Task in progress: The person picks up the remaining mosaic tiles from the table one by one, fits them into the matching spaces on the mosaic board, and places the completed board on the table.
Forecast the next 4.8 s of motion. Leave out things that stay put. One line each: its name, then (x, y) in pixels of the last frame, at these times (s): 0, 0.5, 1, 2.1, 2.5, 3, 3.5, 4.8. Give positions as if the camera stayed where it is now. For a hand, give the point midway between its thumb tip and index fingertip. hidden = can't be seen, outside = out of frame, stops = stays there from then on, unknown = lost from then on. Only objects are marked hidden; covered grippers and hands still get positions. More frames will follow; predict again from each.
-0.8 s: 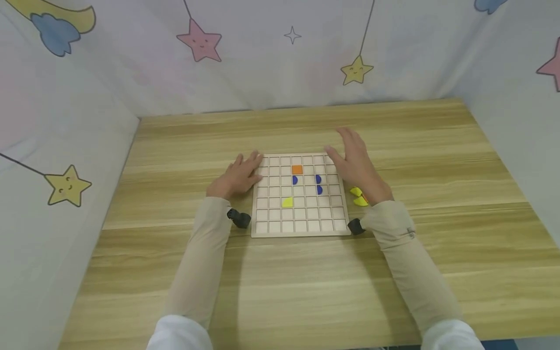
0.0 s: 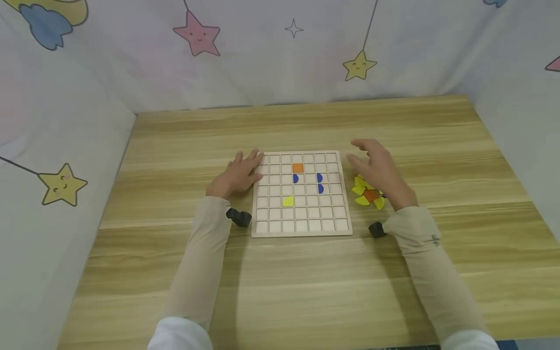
yellow quarter-circle tile: (363, 176) (363, 176) (363, 176) (362, 175) (363, 173) (356, 169) (342, 172) (315, 185)
right hand: (344, 149) (350, 158) (359, 170) (357, 176) (358, 177) (351, 172) (337, 175) (311, 187)

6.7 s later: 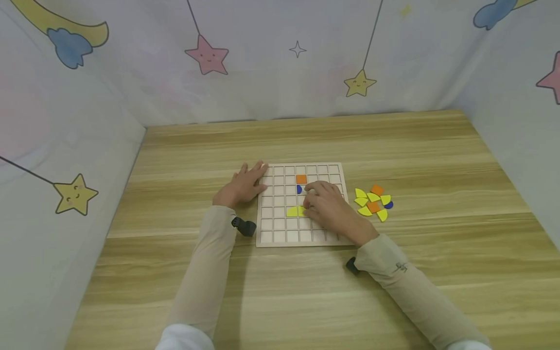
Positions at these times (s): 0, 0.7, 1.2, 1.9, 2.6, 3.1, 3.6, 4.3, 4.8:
yellow quarter-circle tile: (361, 193) (361, 193) (361, 193) (361, 193) (359, 192) (357, 191) (348, 190) (329, 193) (315, 200)
right hand: (300, 210) (302, 209) (315, 202) (351, 192) (355, 194) (354, 193) (346, 191) (328, 195) (314, 202)

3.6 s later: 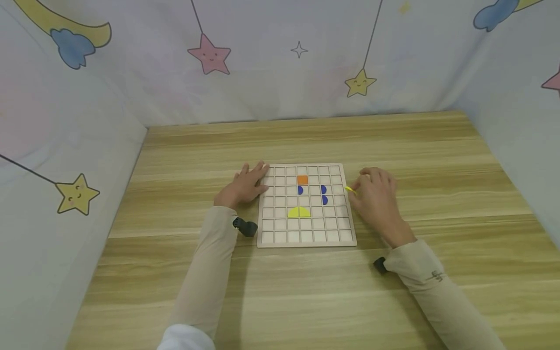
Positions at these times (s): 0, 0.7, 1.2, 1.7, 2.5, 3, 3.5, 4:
yellow quarter-circle tile: (349, 190) (330, 193) (317, 200) (301, 215) (292, 223) stops
right hand: (347, 191) (329, 195) (316, 202) (301, 215) (290, 226) (290, 221) stops

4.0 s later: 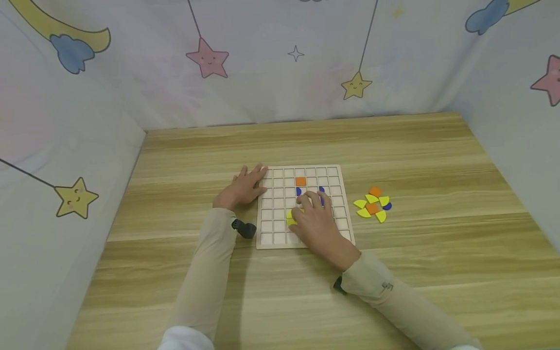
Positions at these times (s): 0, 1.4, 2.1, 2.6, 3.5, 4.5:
right hand: (288, 221) (317, 205) (345, 194) (362, 195) (377, 202) (377, 204)

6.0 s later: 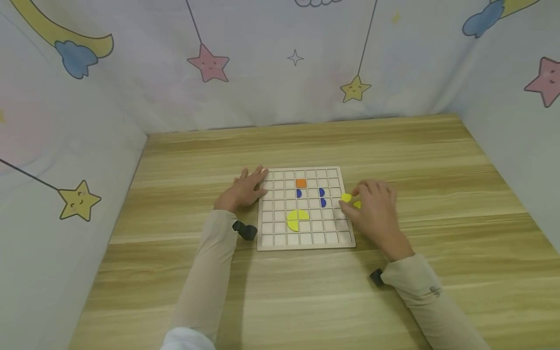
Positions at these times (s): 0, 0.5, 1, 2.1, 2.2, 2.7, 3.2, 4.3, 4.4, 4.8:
yellow quarter-circle tile: (347, 197) (330, 207) (322, 213) (307, 222) (305, 223) stops
right hand: (342, 200) (327, 209) (318, 215) (303, 224) (303, 225) (305, 224) (304, 225) (313, 214) (316, 212) (335, 208)

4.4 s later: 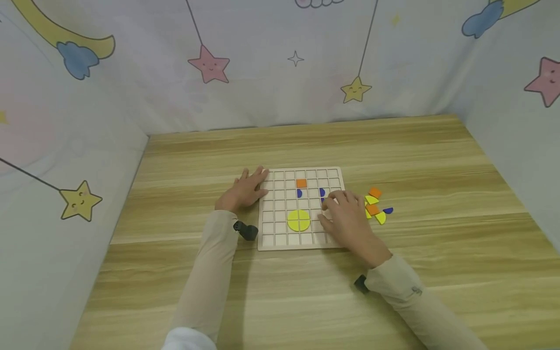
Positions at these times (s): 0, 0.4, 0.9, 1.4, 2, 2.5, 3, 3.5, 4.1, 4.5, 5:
blue semicircle tile: (388, 210) (388, 210) (388, 210) (388, 210) (388, 208) (387, 206) (374, 196) (351, 193) (322, 198) (309, 201) (305, 201)
right hand: (316, 212) (335, 208) (367, 206) (388, 213) (380, 209) (380, 207) (367, 198) (344, 194) (316, 200) (305, 203) (298, 203)

